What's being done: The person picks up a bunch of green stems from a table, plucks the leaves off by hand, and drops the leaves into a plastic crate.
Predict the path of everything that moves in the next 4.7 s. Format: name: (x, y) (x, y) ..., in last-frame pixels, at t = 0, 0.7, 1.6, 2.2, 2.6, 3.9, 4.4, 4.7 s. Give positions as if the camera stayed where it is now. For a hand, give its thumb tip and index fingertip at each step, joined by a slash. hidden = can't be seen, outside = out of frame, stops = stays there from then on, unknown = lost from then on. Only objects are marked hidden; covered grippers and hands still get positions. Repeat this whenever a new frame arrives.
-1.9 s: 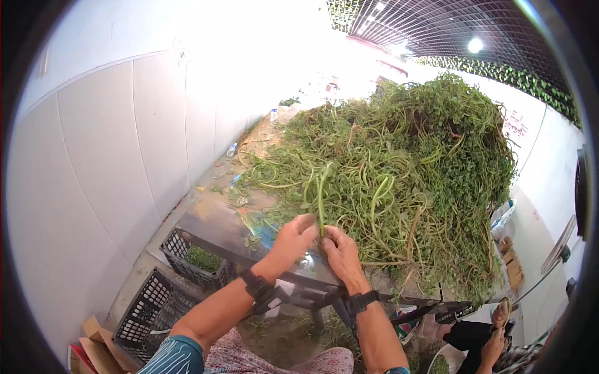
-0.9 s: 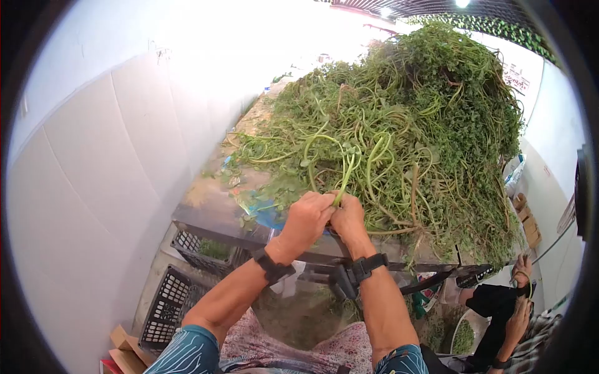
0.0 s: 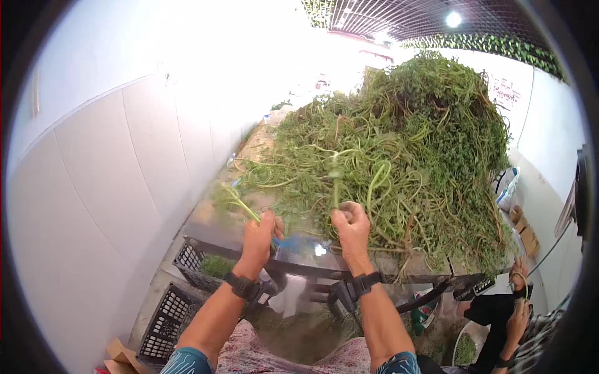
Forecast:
bunch of green stems: (247, 208) (292, 196) (272, 199) (268, 206) (271, 206) (273, 205) (270, 200) (281, 191)
left hand: (269, 212)/(277, 224) (294, 200)/(303, 200) (286, 210)/(289, 205) (278, 209)/(281, 206) (277, 209)/(280, 206) (276, 209)/(280, 207) (276, 207)/(281, 205) (298, 197)/(302, 196)
right hand: (334, 212)/(336, 209) (315, 245)/(314, 230) (306, 230)/(307, 214) (328, 249)/(324, 237) (384, 239)/(379, 229) (360, 217)/(361, 211) (355, 211)/(357, 210) (362, 209)/(363, 209)

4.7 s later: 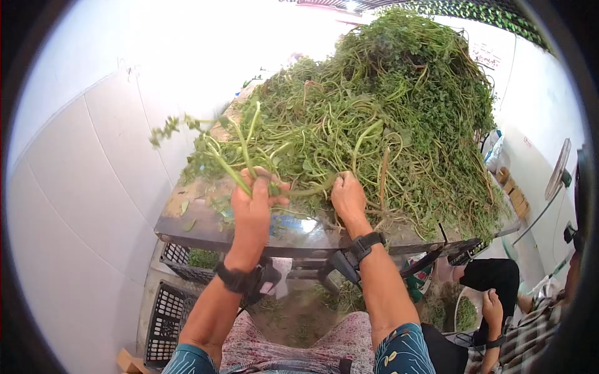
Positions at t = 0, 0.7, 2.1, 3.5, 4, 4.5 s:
bunch of green stems: (243, 168) (206, 180) (257, 217) (263, 237) (266, 240) (267, 242)
left hand: (257, 173)/(263, 172) (186, 169)/(190, 171) (260, 228)/(265, 226) (279, 257)/(279, 253) (283, 256)/(283, 256) (283, 255)/(282, 256)
right hand: (339, 178)/(340, 178) (338, 183)/(338, 176) (323, 241)/(325, 222) (295, 268)/(292, 257) (313, 255)/(311, 249) (302, 285)/(293, 270)

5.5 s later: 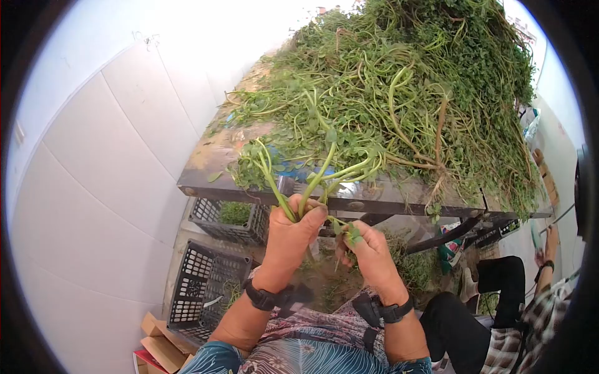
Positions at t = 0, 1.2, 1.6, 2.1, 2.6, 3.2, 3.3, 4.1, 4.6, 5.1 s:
bunch of green stems: (301, 192) (307, 192) (303, 190) (315, 194) (310, 191) (297, 186) (300, 187) (320, 196) (317, 196) (315, 195)
handful of plucked leaves: (351, 236) (356, 232) (354, 230) (351, 227) (348, 225) (370, 244) (367, 255) hidden hidden (354, 247)
left hand: (321, 208)/(320, 210) (329, 210)/(329, 212) (322, 206)/(322, 212) (329, 212)/(328, 210) (325, 212)/(322, 210) (315, 202)/(314, 200) (318, 203)/(316, 200) (335, 213)/(334, 211) (333, 212)/(332, 211) (330, 212)/(330, 210)
right hand: (348, 231)/(338, 237) (344, 228)/(351, 216) (364, 227)/(361, 222) (350, 215)/(345, 210) (338, 228)/(338, 216) (368, 238)/(366, 226) (362, 242)/(358, 235) (342, 252)/(337, 251) (345, 243)/(337, 239) (338, 248)/(337, 245)

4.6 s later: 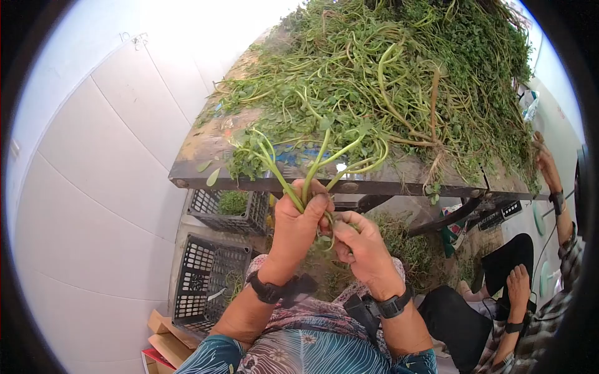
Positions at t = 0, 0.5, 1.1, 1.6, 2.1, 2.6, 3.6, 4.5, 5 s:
bunch of green stems: (305, 178) (303, 177) (277, 165) (284, 173) (299, 180) (304, 181) (311, 180) (309, 182) (312, 186)
handful of plucked leaves: hidden (349, 231) (388, 233) (375, 221) (360, 206) (360, 207) (362, 221) hidden hidden
left hand: (323, 194)/(322, 193) (320, 194)/(320, 192) (294, 179)/(295, 178) (297, 182)/(300, 175) (330, 207)/(336, 206) (328, 207)/(335, 214) (339, 218)/(341, 218) (331, 208)/(342, 202) (328, 204)/(341, 203)
right hand: (338, 227)/(330, 223) (332, 233)/(331, 229) (388, 219)/(386, 212) (358, 241)/(352, 239) (347, 211)/(342, 209) (346, 209)/(348, 204) (365, 197)/(360, 199) (361, 208)/(356, 208) (349, 217)/(346, 212)

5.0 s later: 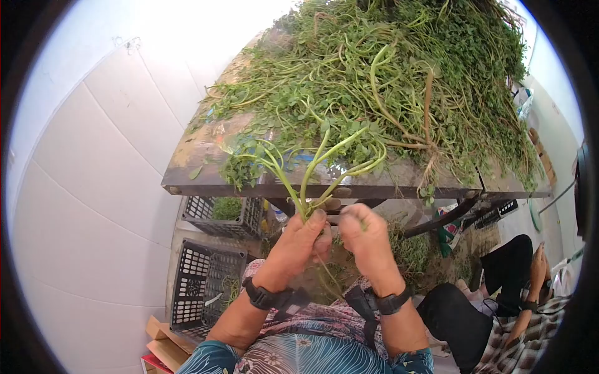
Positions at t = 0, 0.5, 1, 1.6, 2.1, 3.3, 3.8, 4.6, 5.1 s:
bunch of green stems: (304, 192) (307, 193) (301, 196) (281, 198) (267, 194) (319, 218) (320, 215) (320, 212) (325, 229)
handful of plucked leaves: hidden hidden (364, 254) (339, 275) hidden hidden hidden hidden hidden
left hand: (321, 211)/(334, 209) (329, 222)/(338, 220) (326, 222)/(331, 229) (305, 226)/(297, 242) (283, 221)/(290, 231) (328, 244)/(327, 242) (326, 242)/(332, 243) (327, 240)/(332, 240) (333, 254)/(337, 257)
right hand: (342, 223)/(339, 217) (355, 218)/(352, 218) (369, 237)/(362, 239) (335, 275)/(332, 271) (285, 222)/(274, 219) (342, 237)/(339, 233) (346, 230)/(337, 218) (372, 218)/(367, 206) (369, 214)/(356, 194)

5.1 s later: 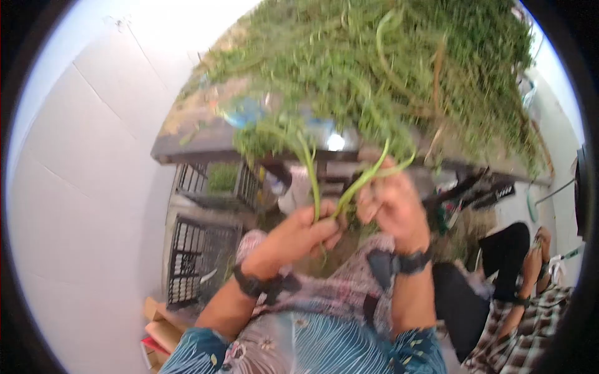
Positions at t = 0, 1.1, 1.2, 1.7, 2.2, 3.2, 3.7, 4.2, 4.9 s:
bunch of green stems: (328, 196) (347, 188) (352, 187) (357, 191) (363, 200) (332, 172) (323, 168) (349, 174) (333, 166)
left hand: (337, 224)/(340, 227) (325, 203)/(336, 212) (327, 200)/(339, 211) (351, 211)/(351, 220) (367, 235)/(370, 234) (346, 205)/(354, 203) (349, 189)/(353, 195) (370, 211)/(374, 216) (362, 227)/(362, 230)
right hand: (377, 179)/(362, 158) (375, 183)/(362, 179) (378, 182)/(367, 181) (392, 198)/(387, 185) (408, 209)/(396, 206) (387, 174)/(371, 166) (375, 229)/(377, 222) (430, 196)/(426, 186) (485, 186)/(480, 184)

